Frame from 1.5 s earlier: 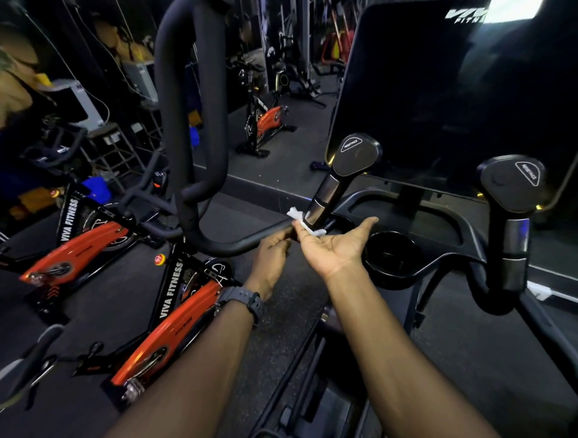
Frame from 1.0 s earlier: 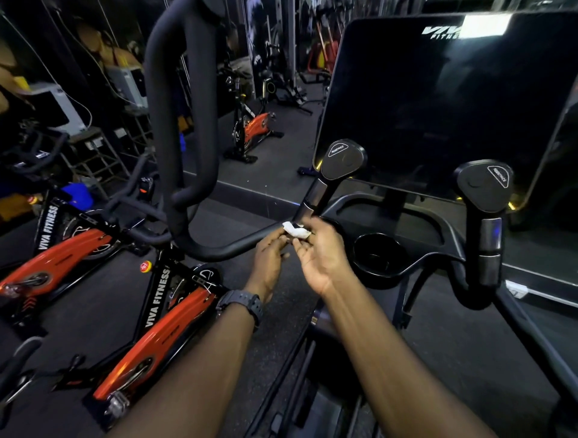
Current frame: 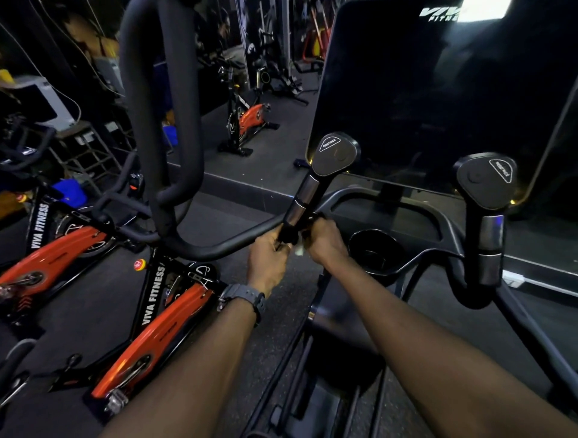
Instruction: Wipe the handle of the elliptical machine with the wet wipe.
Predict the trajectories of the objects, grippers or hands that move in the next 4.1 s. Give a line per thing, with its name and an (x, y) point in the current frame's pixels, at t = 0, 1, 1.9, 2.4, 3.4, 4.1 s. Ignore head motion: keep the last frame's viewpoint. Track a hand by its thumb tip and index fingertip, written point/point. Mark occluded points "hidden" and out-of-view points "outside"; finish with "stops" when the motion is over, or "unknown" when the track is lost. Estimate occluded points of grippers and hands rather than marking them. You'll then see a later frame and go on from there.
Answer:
white wet wipe: (300, 248) (347, 229) (369, 227) (361, 218) (325, 212) (328, 205)
left hand: (292, 245)/(294, 226) (344, 248)/(345, 229) (349, 258)/(338, 226) (356, 255)/(339, 222) (357, 244)/(343, 221) (357, 246)/(343, 226)
right hand: (306, 229)/(301, 230) (356, 228)/(354, 234) (364, 233)/(357, 227) (358, 224)/(351, 213) (329, 209)/(328, 210) (328, 210)/(329, 214)

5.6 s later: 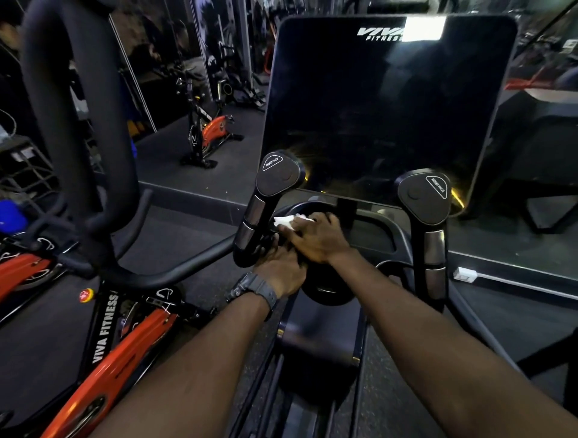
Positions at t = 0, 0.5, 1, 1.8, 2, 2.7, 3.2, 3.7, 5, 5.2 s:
white wet wipe: (289, 220) (295, 229) (345, 241) (374, 241) (371, 222) (353, 229) (355, 224) (315, 225) (390, 244) (393, 240)
left hand: (305, 258)/(297, 232) (308, 257)/(298, 233) (309, 263)/(317, 238) (339, 262)/(340, 236) (341, 261)/(340, 236) (340, 262)/(341, 235) (342, 269)/(316, 230) (343, 272)/(319, 227) (352, 291)/(315, 233) (349, 302)/(317, 234)
right hand: (287, 227)/(294, 222) (310, 224)/(317, 235) (359, 258)/(359, 258) (363, 253)/(378, 252) (358, 230)/(368, 236) (338, 234)/(347, 231) (343, 231)/(351, 220) (318, 229)/(323, 231) (358, 253)/(400, 247) (369, 247)/(404, 247)

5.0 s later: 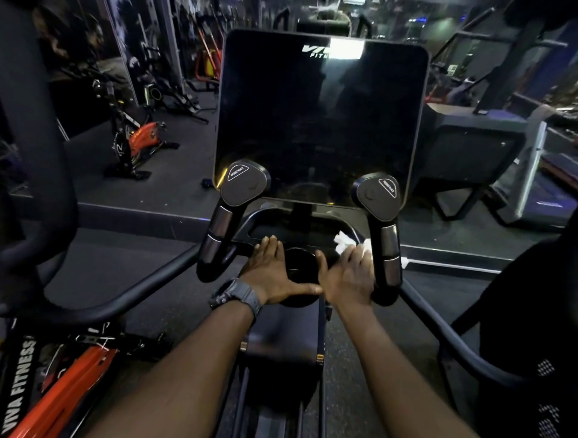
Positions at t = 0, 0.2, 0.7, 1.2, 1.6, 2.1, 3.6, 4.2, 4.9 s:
white wet wipe: (348, 242) (349, 238) (314, 268) (347, 258) (341, 274) (279, 285) hidden (288, 260) (307, 280)
left hand: (321, 290)/(277, 239) (320, 301)/(280, 239) (312, 336)/(282, 255) (302, 346)/(284, 262) (280, 329)/(287, 265) (261, 294)/(263, 267) (268, 293)/(264, 263) (260, 297)/(268, 258) (275, 292)/(268, 258)
right hand: (320, 253)/(356, 243) (330, 247)/(359, 243) (305, 277)/(321, 255) (328, 251)/(346, 257) (318, 270)/(336, 267) (272, 292)/(284, 281) (289, 328)/(309, 284) (341, 214)/(292, 230) (309, 266)/(306, 260)

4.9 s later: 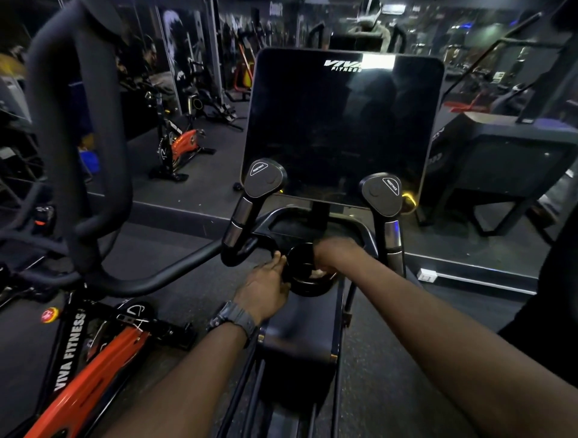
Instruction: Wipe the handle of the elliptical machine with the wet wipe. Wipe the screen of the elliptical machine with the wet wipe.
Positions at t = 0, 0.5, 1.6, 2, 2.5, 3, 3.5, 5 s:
white wet wipe: (317, 273) hidden (283, 262) (312, 208) (365, 112) (417, 158) (413, 162) (430, 89)
left hand: (287, 281)/(283, 251) (286, 288)/(281, 254) (273, 264)/(282, 252) (278, 250)/(285, 246) (341, 141)/(340, 136) (385, 156)/(392, 139) (374, 156)/(393, 143) (388, 130)/(393, 103)
right hand: (319, 260)/(318, 255) (306, 257)/(304, 255) (283, 255)/(281, 255) (293, 252)/(289, 252) (372, 89)/(371, 95) (421, 161)/(420, 154) (420, 167)/(421, 165) (421, 113)/(439, 82)

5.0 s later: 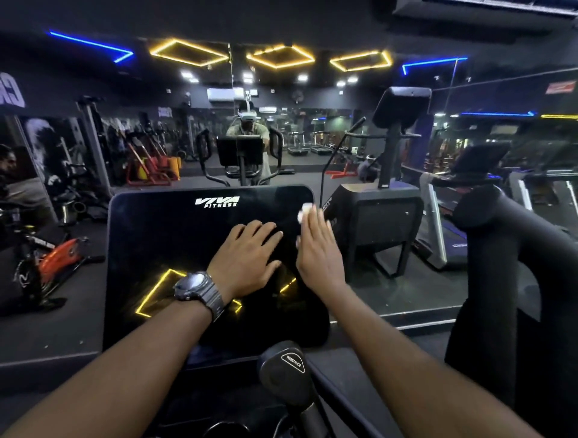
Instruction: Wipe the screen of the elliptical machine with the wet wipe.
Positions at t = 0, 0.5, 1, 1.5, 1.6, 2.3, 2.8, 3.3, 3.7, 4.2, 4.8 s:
white wet wipe: (305, 212) (299, 175) (285, 178) (248, 182) (243, 184) (237, 197) (305, 195) (322, 285) (302, 332) (291, 314) (277, 291)
left hand: (277, 260)/(276, 229) (271, 249)/(265, 222) (262, 242)/(257, 220) (262, 241)/(256, 217) (261, 238)/(251, 214) (244, 229)/(232, 208) (271, 247)/(265, 221) (281, 276)/(281, 237) (278, 279)/(281, 238) (230, 323)/(235, 291) (229, 313)/(233, 271)
right hand: (304, 235)/(311, 206) (297, 200)/(305, 176) (288, 214)/(281, 181) (251, 190)/(251, 186) (259, 193)/(256, 187) (246, 205)/(243, 202) (314, 211)/(306, 206) (334, 298)/(323, 295) (304, 338)/(301, 338) (291, 338)/(290, 346) (288, 312)/(282, 311)

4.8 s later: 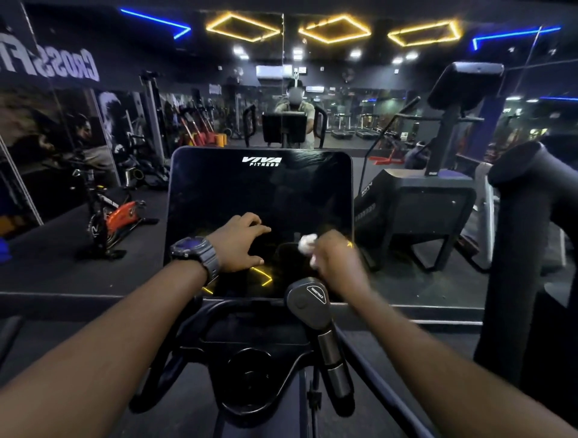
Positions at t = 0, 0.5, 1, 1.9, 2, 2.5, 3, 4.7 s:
white wet wipe: (308, 246) (279, 277) (286, 228) (260, 295) (252, 292) (297, 294) (344, 295) hidden
left hand: (264, 259)/(270, 225) (259, 256)/(268, 221) (252, 249)/(268, 218) (247, 253)/(262, 229) (246, 250)/(263, 226) (251, 252)/(265, 222) (252, 261)/(267, 224) (154, 256)/(168, 233)
right hand: (316, 264)/(311, 264) (292, 287)/(285, 283) (306, 228)/(300, 223) (276, 289)/(274, 289) (268, 294)/(267, 293) (321, 293)/(320, 293) (339, 300)/(338, 299) (189, 285)/(187, 285)

